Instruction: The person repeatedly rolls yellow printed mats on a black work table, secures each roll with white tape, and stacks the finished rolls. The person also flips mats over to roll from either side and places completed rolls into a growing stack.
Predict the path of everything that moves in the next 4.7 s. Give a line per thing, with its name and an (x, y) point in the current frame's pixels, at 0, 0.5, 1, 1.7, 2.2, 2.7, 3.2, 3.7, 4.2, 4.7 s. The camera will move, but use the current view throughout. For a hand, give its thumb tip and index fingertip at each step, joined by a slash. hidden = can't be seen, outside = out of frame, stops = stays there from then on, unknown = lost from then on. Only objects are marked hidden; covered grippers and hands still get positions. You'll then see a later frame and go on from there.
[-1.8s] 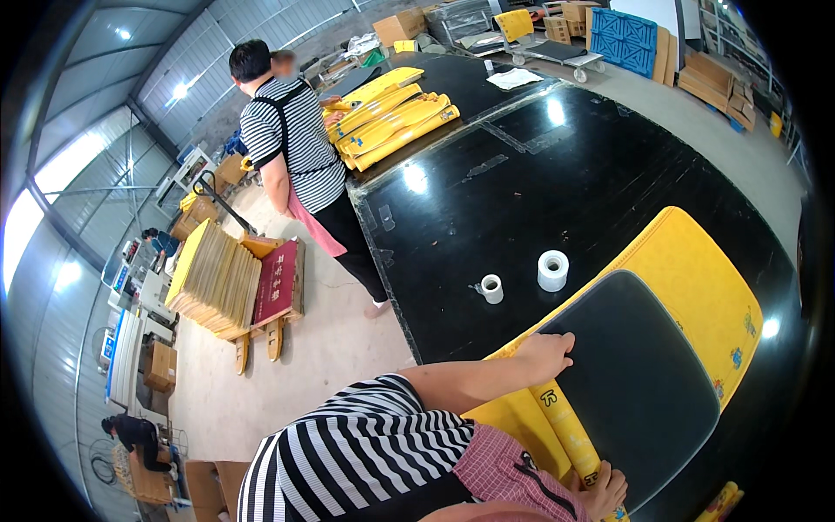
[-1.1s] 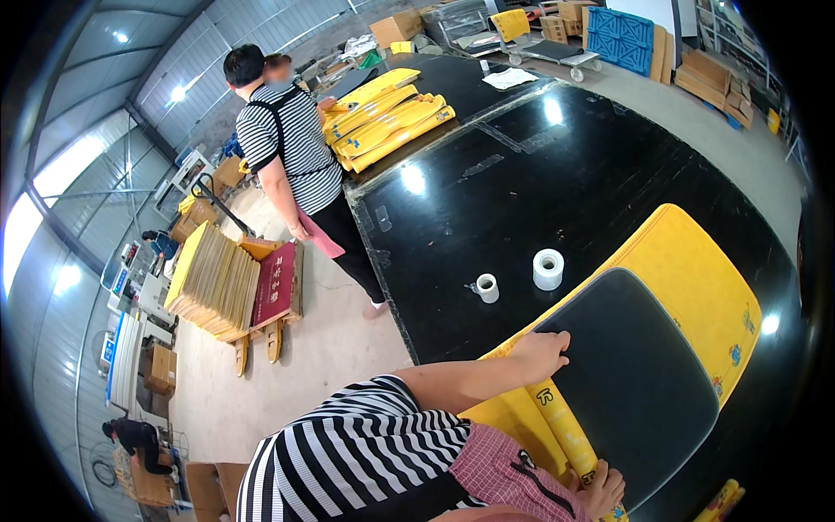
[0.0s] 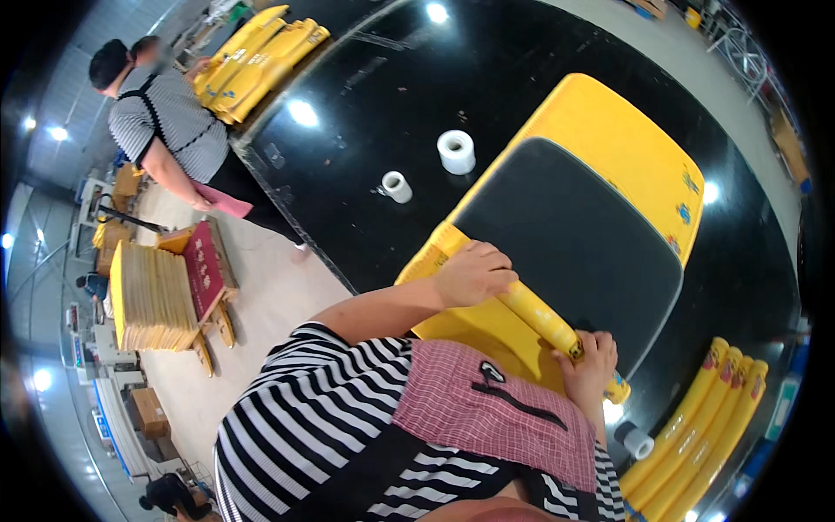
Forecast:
yellow printed mat with black backing: (545, 298) (572, 276) (597, 233) (561, 290) (526, 335) (534, 340) (536, 337) (514, 341) (512, 350) (528, 343)
left hand: (506, 293)/(511, 280) (563, 254)/(567, 220) (579, 247)/(602, 217) (532, 294)/(553, 268) (501, 356)/(525, 318) (503, 355)/(523, 314) (520, 339)/(524, 314) (442, 269)/(428, 249) (431, 279)/(417, 256) (510, 365)/(543, 341)
right hand: (557, 355)/(579, 334) (588, 316)/(608, 295) (620, 237)/(635, 229) (575, 323)/(592, 297) (538, 374)/(568, 347) (564, 393)/(596, 374) (590, 382)/(597, 373) (601, 411)/(612, 397) (603, 418)/(616, 403) (611, 394)/(626, 385)

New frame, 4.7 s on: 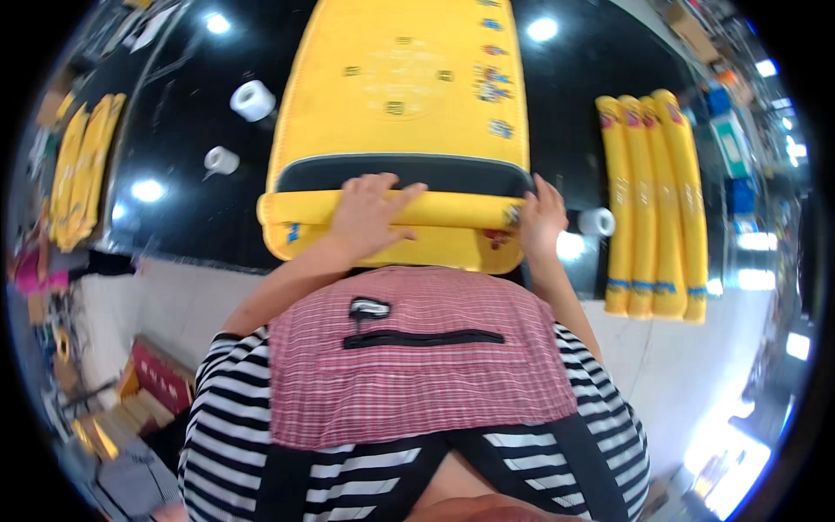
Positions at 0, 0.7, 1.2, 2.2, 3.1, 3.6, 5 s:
yellow printed mat with black backing: (411, 205) (415, 197) (396, 203) (398, 206) (400, 139) (399, 118) (402, 77)
roll of whitish clear tape: (596, 222) (593, 190) (422, 194) (406, 238) (399, 127) (412, 132) (403, 206)
left hand: (410, 233)/(417, 190) (405, 223)/(412, 180) (410, 225)/(399, 170) (376, 214)/(379, 197) (384, 154)/(385, 118) (381, 140)/(384, 111) (399, 96)/(385, 69)
right hand: (530, 195)/(538, 180) (588, 187)/(585, 181) (422, 193)/(421, 182) (419, 219)/(423, 154) (403, 130)/(400, 113) (408, 141)/(397, 114) (407, 191)/(389, 172)

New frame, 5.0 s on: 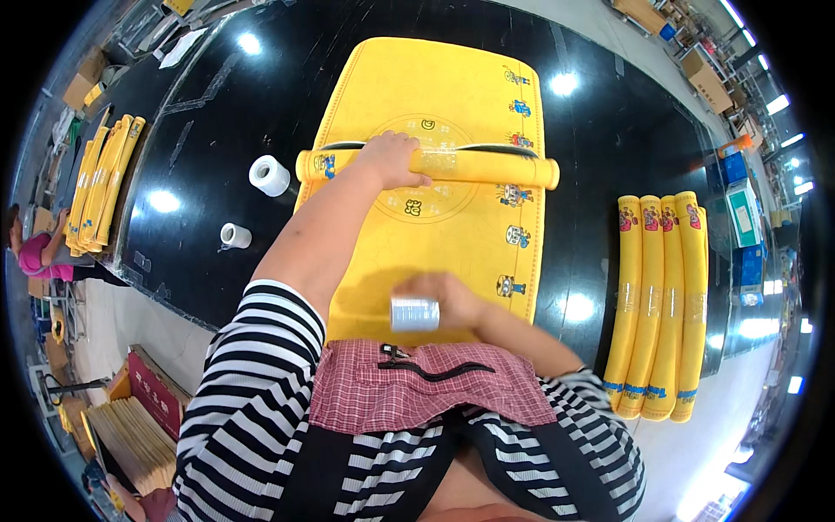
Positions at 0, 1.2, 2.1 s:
yellow printed mat with black backing: (431, 164) (731, 285) (705, 282)
roll of whitish clear tape: (415, 313) (725, 316) (704, 307)
left hand: (425, 187)/(414, 152) (355, 342)/(359, 319) (367, 347)/(360, 326)
right hand: (420, 294)/(406, 273) (722, 315)/(725, 304) (701, 308)/(698, 301)

